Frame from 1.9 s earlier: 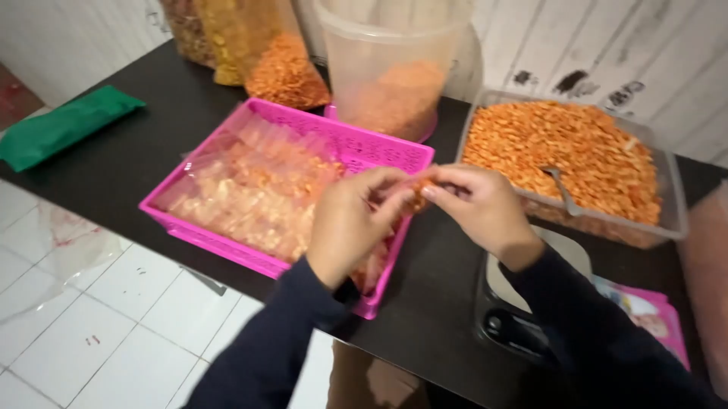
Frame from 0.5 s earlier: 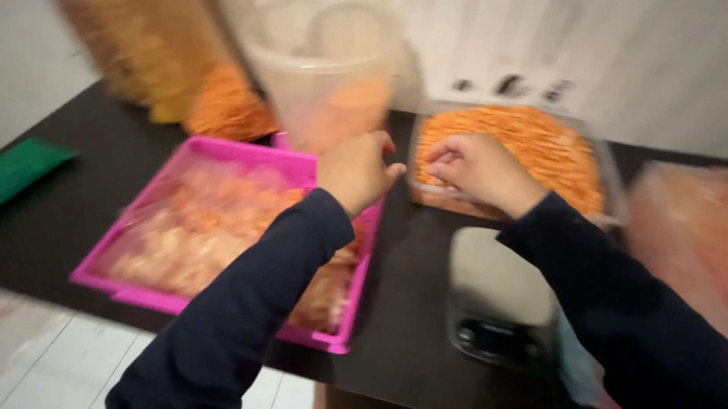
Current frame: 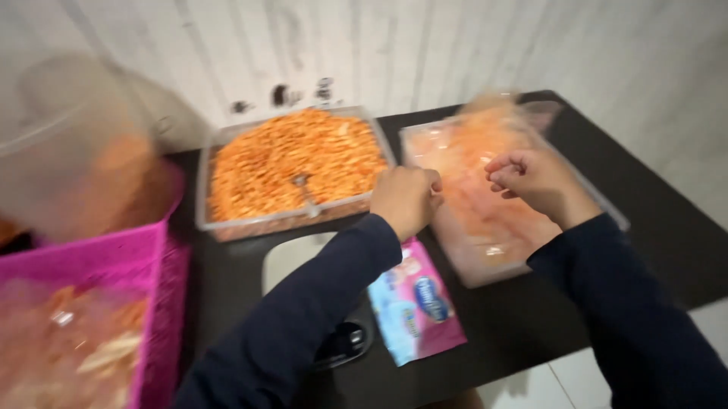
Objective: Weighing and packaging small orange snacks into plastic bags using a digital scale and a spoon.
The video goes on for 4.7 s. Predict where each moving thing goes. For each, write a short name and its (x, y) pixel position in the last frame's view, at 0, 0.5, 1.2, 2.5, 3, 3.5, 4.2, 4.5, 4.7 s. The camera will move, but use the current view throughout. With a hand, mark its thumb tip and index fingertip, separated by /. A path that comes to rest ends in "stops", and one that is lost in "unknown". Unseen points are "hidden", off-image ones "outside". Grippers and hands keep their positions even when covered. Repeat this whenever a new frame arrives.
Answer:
metal spoon: (306, 194) (306, 194) (306, 194) (306, 194) (306, 194) (306, 194) (301, 151) (310, 151) (321, 148)
small clear snack bag: hidden hidden (523, 183) (274, 161) (271, 163) (270, 169) (249, 159) stops
left hand: (440, 199)/(435, 191) (478, 209)/(481, 200) (498, 196)/(497, 169) (277, 165)/(264, 167) (298, 182)/(270, 133) (297, 178)/(276, 147) (269, 159)/(243, 137) stops
right hand: (494, 178)/(490, 169) (512, 203)/(506, 199) (544, 169)/(551, 154) (284, 141)/(287, 134) (280, 160)/(274, 150) (281, 166)/(270, 164) (297, 145)/(298, 143) (316, 131)/(314, 140) (334, 127)/(330, 139)

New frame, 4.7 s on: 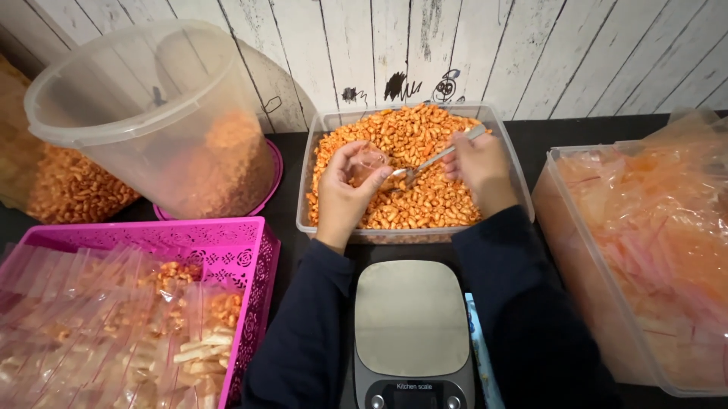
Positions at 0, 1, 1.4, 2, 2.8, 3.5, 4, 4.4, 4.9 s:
metal spoon: (439, 156) (404, 149) (438, 158) (455, 140) (450, 118) (447, 148) (417, 137) (440, 129) (405, 208)
left hand: (391, 170)/(363, 138) (402, 178)/(383, 147) (392, 172)/(374, 147) (400, 177)/(374, 146) (396, 172)/(376, 145) (400, 175)/(373, 145) (401, 177)/(378, 147) (388, 165)/(371, 144) (324, 142)/(356, 135)
right hand: (459, 134)/(450, 146) (415, 139)/(405, 139) (453, 130)/(446, 140) (487, 116)/(477, 129) (489, 91)/(475, 99) (471, 129)/(462, 137) (435, 116)/(430, 122) (459, 113)/(450, 114) (402, 232)/(398, 209)

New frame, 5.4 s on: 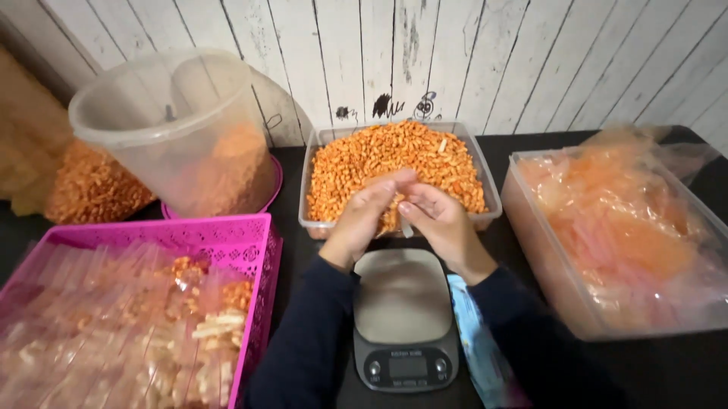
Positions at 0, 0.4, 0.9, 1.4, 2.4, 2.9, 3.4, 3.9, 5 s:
small clear snack bag: (389, 208) (397, 293) (397, 297) (397, 297) (219, 291) (185, 263) (188, 277) hidden hidden
left hand: (393, 179)/(410, 170) (408, 266)/(406, 253) (368, 250)/(356, 233) (370, 253)/(361, 238) (198, 304)/(203, 290) (167, 270)/(169, 270) (162, 286)/(158, 288) (221, 232)/(210, 241) (594, 260)/(584, 249)
right hand: (399, 206)/(401, 184) (410, 273)/(405, 265) (440, 255)/(442, 244) (429, 260)/(431, 256) (240, 266)/(225, 265) (188, 245)/(186, 247) (192, 257)/(196, 251) (266, 213)/(265, 205) (634, 260)/(624, 249)

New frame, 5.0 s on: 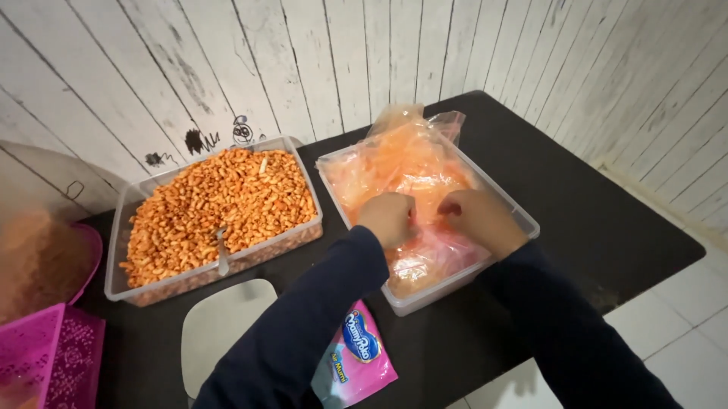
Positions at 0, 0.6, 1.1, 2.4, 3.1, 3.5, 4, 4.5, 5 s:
metal spoon: (222, 251) (222, 251) (222, 251) (222, 251) (222, 251) (222, 251) (222, 251) (222, 251) (194, 214)
small clear snack bag: hidden hidden (380, 189) (169, 213) (164, 211) (162, 217) (168, 222) (138, 217) (136, 218)
left hand: (414, 229)/(407, 220) (413, 213)/(403, 217) (389, 200)/(383, 171) (178, 219)/(164, 225) (190, 217)/(152, 190) (194, 223)/(163, 193) (205, 228)/(181, 199) (161, 209)/(139, 194) (159, 208)/(137, 196)
right hand: (444, 218)/(439, 210) (439, 226)/(450, 217) (439, 207)/(445, 198) (189, 199)/(170, 193) (179, 203)/(159, 197) (183, 207)/(164, 210) (191, 215)/(177, 222) (213, 238)/(230, 237) (188, 187)/(198, 207)

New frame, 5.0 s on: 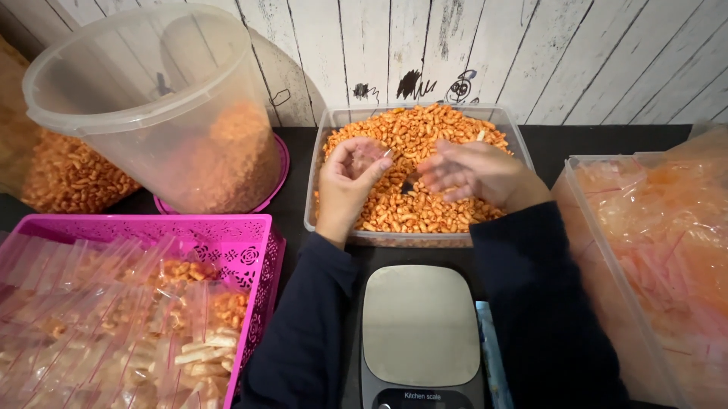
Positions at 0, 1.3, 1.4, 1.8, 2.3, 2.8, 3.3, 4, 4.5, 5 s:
metal spoon: (423, 178) (434, 130) (458, 113) (434, 157) (432, 161) (470, 128) (443, 118) (449, 155) (462, 122) (440, 153)
small clear snack bag: (364, 160) (381, 168) stops
left hand: (393, 159)/(372, 136) (409, 177)/(386, 143) (408, 171)/(385, 142) (407, 168)/(382, 140) (406, 170)/(381, 140) (410, 177)/(381, 143) (406, 171)/(382, 144) (406, 174)/(378, 144) (411, 180)/(382, 146) (407, 174)/(380, 145)
right hand: (432, 147)/(421, 170) (445, 111)/(430, 128) (492, 85)/(473, 99) (450, 136)/(437, 150) (442, 144)/(430, 157) (502, 105)/(481, 118) (471, 95)/(452, 104) (470, 134)/(454, 146) (497, 95)/(479, 109) (462, 128)/(447, 141)

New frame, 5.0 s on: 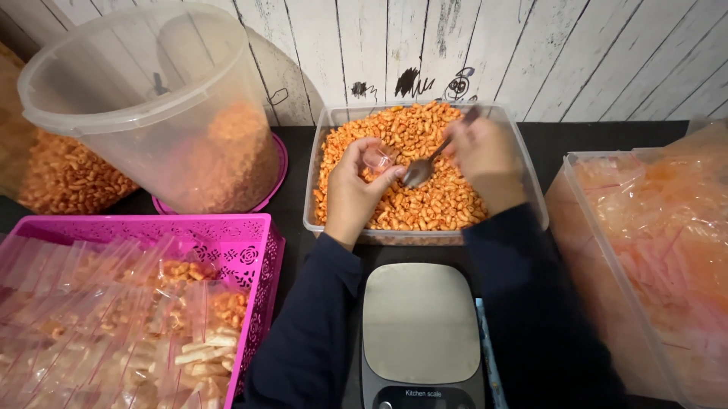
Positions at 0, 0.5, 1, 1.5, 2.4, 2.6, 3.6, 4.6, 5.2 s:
metal spoon: (439, 150) (449, 147) (428, 129) (427, 122) (435, 204) stops
small clear snack bag: (378, 164) (379, 164) (381, 167) (377, 167) (408, 228) (419, 247) (420, 313) (418, 327) (194, 313)
left hand: (406, 171)/(379, 142) (407, 173)/(379, 142) (414, 177)/(385, 141) (403, 170)/(382, 140) (427, 197)/(417, 184) (425, 212)/(425, 202) (386, 264)/(381, 251) (423, 308)/(416, 288) (184, 306)/(182, 299)
right hand: (461, 124)/(446, 138) (470, 130)/(454, 139) (448, 106)/(432, 123) (449, 107)/(433, 113) (424, 238)/(434, 204) (431, 259)/(433, 233) (476, 292)/(478, 270) (436, 310)/(441, 266) (208, 287)/(192, 279)

